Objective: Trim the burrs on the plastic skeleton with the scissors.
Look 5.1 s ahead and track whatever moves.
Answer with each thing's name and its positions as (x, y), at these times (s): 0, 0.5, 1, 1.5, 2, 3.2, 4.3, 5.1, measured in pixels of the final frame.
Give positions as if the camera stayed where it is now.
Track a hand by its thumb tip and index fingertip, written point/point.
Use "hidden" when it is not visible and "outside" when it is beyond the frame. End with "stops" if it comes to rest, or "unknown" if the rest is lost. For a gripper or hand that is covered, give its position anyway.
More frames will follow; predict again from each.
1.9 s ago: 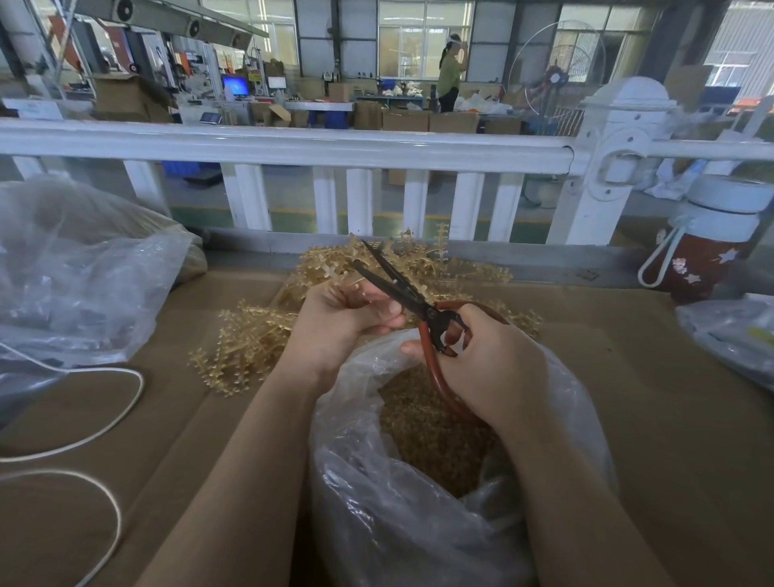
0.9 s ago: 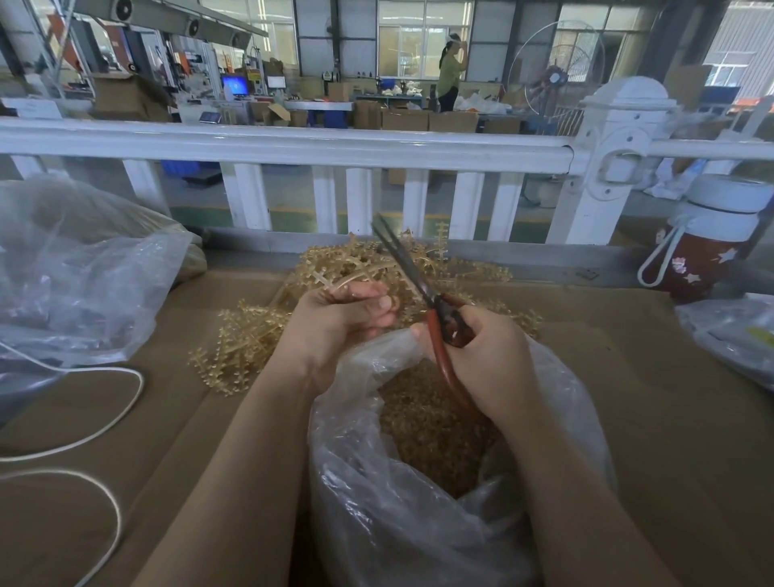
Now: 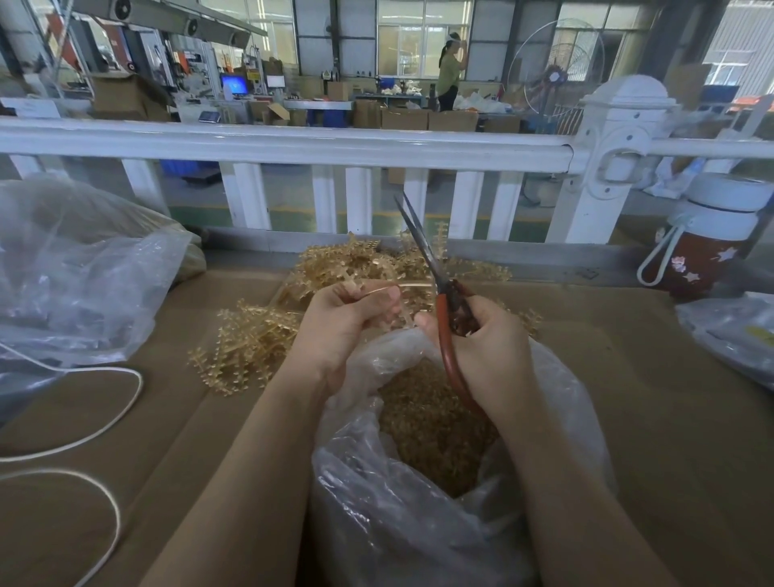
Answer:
red-handled scissors: (444, 292) (428, 309) stops
golden plastic branch skeleton: (393, 293) (376, 298) (376, 297) (374, 290) (377, 292) (370, 289) (371, 288) (369, 281)
left hand: (400, 294)/(399, 296) (384, 291)/(389, 297) (386, 290)/(388, 294) (387, 286)/(390, 294) (394, 289)/(397, 295) (380, 292)/(393, 289) (384, 296)/(387, 294) (371, 279)/(380, 286)
right hand: (413, 313)/(434, 322) (396, 338)/(438, 323) (398, 337)/(443, 328) (402, 332)/(453, 340) (402, 332)/(439, 338) (395, 342)/(439, 326) (402, 339)/(446, 342) (403, 337)/(444, 340)

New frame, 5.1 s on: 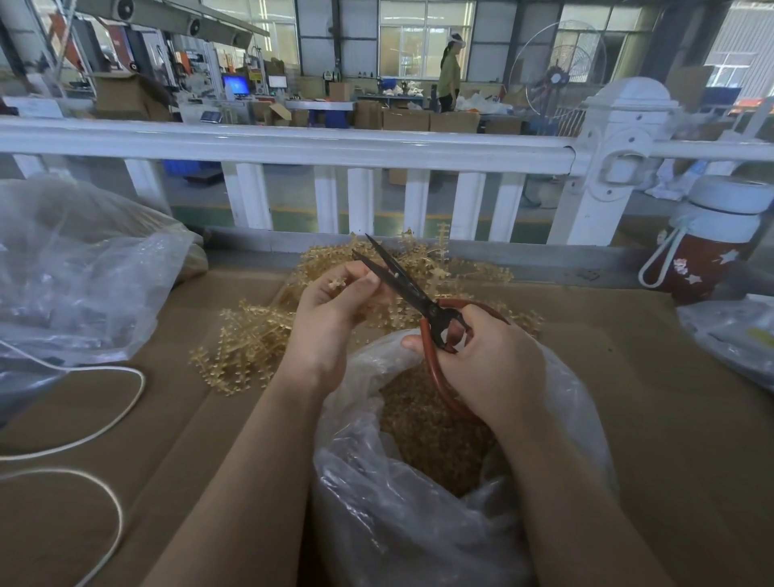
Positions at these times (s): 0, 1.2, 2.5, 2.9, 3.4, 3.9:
red-handled scissors: (432, 310) (433, 308) (469, 284) (495, 278) (454, 292) (431, 310)
golden plastic branch skeleton: (371, 282) (377, 288) (420, 306) (426, 307) (385, 286) (373, 273)
left hand: (373, 280)/(382, 287) (382, 286)/(387, 299) (416, 291)/(426, 286) (420, 326)/(426, 325) (390, 286)/(399, 286) (379, 279)/(387, 274)
right hand: (405, 338)/(446, 341) (408, 336)/(448, 338) (425, 314)/(430, 311) (444, 305)/(453, 304) (421, 317)/(439, 313) (402, 341)/(441, 327)

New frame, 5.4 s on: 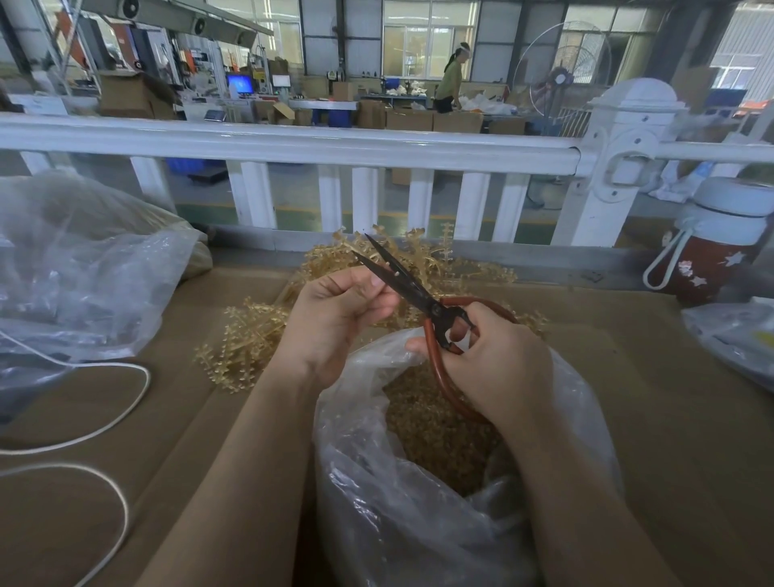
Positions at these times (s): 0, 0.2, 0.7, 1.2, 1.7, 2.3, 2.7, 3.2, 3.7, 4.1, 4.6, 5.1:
red-handled scissors: (434, 309) (433, 311) (434, 311) (437, 310) (436, 311) (435, 311) (435, 310) (440, 304) (454, 296) (437, 311) stops
golden plastic branch skeleton: (376, 272) (375, 273) (376, 274) (385, 287) (384, 284) (384, 281) (383, 280) (421, 315) (411, 301) (394, 299) stops
left hand: (380, 281)/(393, 279) (380, 283)/(391, 281) (380, 282)/(389, 281) (389, 288)/(397, 294) (386, 286)/(395, 291) (389, 287)/(395, 291) (387, 284)/(396, 287) (424, 325)/(429, 321) (407, 299)/(409, 298) (389, 298)/(401, 291) (394, 304)/(402, 293) (396, 299)/(401, 299)
right hand: (410, 340)/(453, 342) (410, 341)/(444, 336) (412, 341)/(452, 344) (415, 339)/(457, 343) (413, 339)/(457, 346) (411, 341)/(454, 346) (412, 341)/(449, 343) (421, 329)/(427, 332) (423, 319)/(444, 325) (408, 339)/(445, 328) (410, 338)/(452, 332) (411, 340)/(459, 346)

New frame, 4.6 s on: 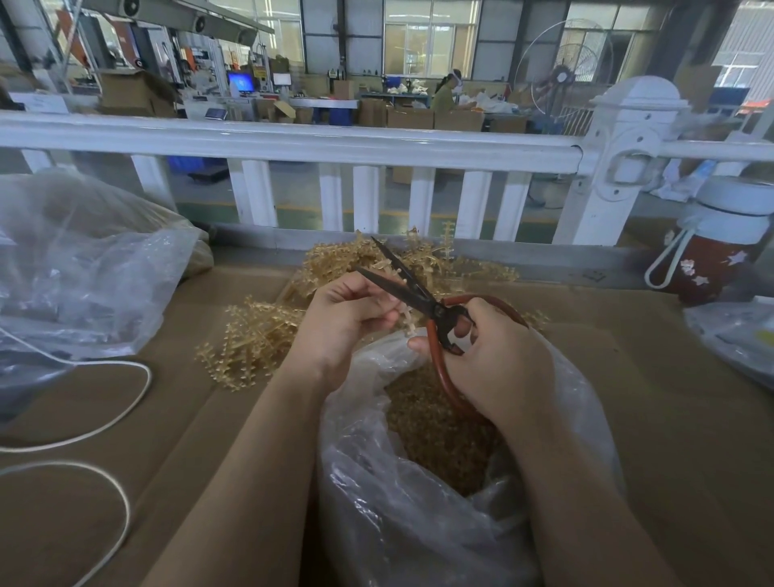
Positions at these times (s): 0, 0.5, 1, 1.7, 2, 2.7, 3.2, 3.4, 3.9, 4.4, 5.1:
red-handled scissors: (437, 311) (436, 308) (437, 314) (444, 303) (436, 313) (436, 310) (435, 310) (437, 310) (450, 294) (443, 299) (433, 310)
golden plastic branch skeleton: (394, 299) (395, 295) (383, 289) (407, 297) (380, 281) (382, 287) (382, 286) (384, 285) (414, 299) (403, 305) (390, 300)
left hand: (394, 302)/(402, 291) (396, 298)/(401, 297) (375, 286)/(379, 288) (401, 292)/(400, 286) (391, 287)/(381, 273) (388, 287)/(378, 267) (389, 286)/(378, 271) (386, 285)/(377, 266) (415, 304)/(402, 280) (396, 287)/(403, 292) (387, 291)/(404, 293)
right hand: (410, 337)/(452, 330) (411, 339)/(459, 345) (407, 340)/(436, 340) (415, 328)/(432, 328) (405, 339)/(437, 324) (411, 333)/(452, 342) (412, 336)/(453, 344) (411, 337)/(453, 344) (426, 319)/(436, 325) (429, 323)/(438, 329) (404, 340)/(444, 334)

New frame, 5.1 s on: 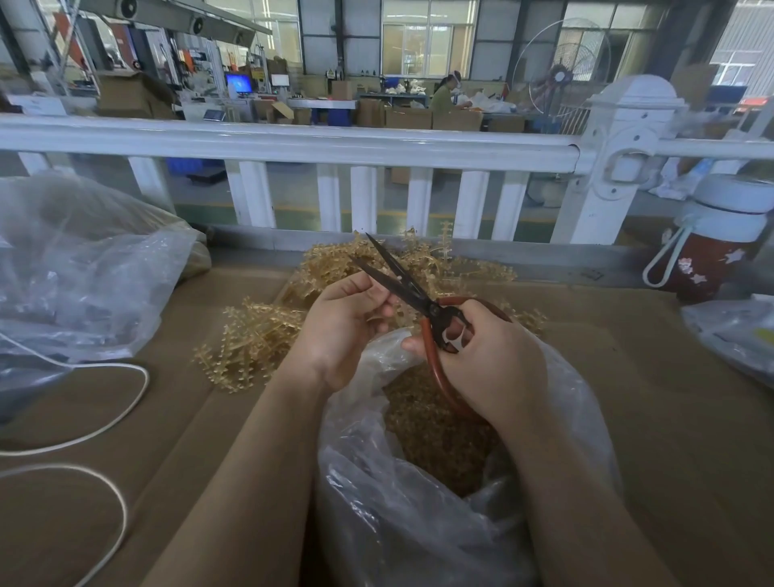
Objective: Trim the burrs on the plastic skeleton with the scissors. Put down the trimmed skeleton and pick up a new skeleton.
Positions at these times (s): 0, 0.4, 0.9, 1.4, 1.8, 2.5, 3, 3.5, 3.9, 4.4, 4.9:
red-handled scissors: (432, 310) (430, 310) (430, 311) (433, 307) (433, 307) (472, 287) (466, 289) (464, 291) (460, 298) stops
golden plastic branch skeleton: (388, 300) (388, 298) (387, 305) (387, 309) (387, 308) (380, 306) (377, 302) (273, 292) (262, 308) (250, 328) (250, 328)
left hand: (385, 291)/(402, 293) (384, 290)/(397, 288) (374, 275)/(389, 276) (383, 279)/(400, 275) (386, 280)/(403, 279) (336, 259)/(353, 252) (326, 260)/(344, 251) (236, 277)/(245, 262) (205, 299)/(196, 295) (396, 336)/(414, 303) (392, 333)/(396, 325)
right hand: (402, 340)/(443, 333) (403, 342)/(440, 341) (403, 337)/(445, 345) (405, 335)/(446, 337) (404, 336)/(441, 336) (444, 302)/(462, 329) (439, 308)/(458, 327) (437, 310)/(457, 326) (432, 312)/(455, 328) stops

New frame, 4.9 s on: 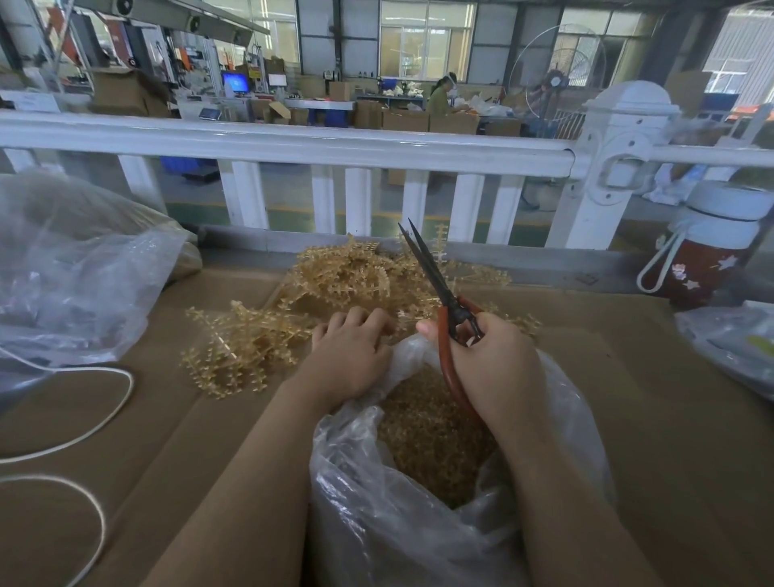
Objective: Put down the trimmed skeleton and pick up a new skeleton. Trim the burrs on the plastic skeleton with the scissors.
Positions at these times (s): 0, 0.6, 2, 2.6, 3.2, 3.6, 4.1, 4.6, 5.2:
red-handled scissors: (451, 305) (448, 307) (463, 297) (483, 280) (431, 303) (415, 334) (476, 288) (469, 286) (480, 284)
golden plastic branch skeleton: hidden (395, 318) (422, 291) (430, 294) (393, 301) (365, 278) (395, 311) (400, 308) (403, 307)
left hand: (385, 338)/(389, 329) (379, 332)/(379, 322) (425, 331)/(418, 317) (443, 308)/(436, 333) (388, 306)/(427, 299) (336, 283)/(364, 274) (364, 288)/(398, 298) (369, 286)/(400, 293) (417, 313)/(405, 289)
right hand: (419, 321)/(450, 337) (417, 323)/(447, 347) (435, 303)/(433, 335) (431, 317)/(439, 308) (413, 326)/(420, 319) (401, 348)/(425, 341) (445, 304)/(449, 332) (439, 305)/(442, 328) (447, 307)/(445, 317)

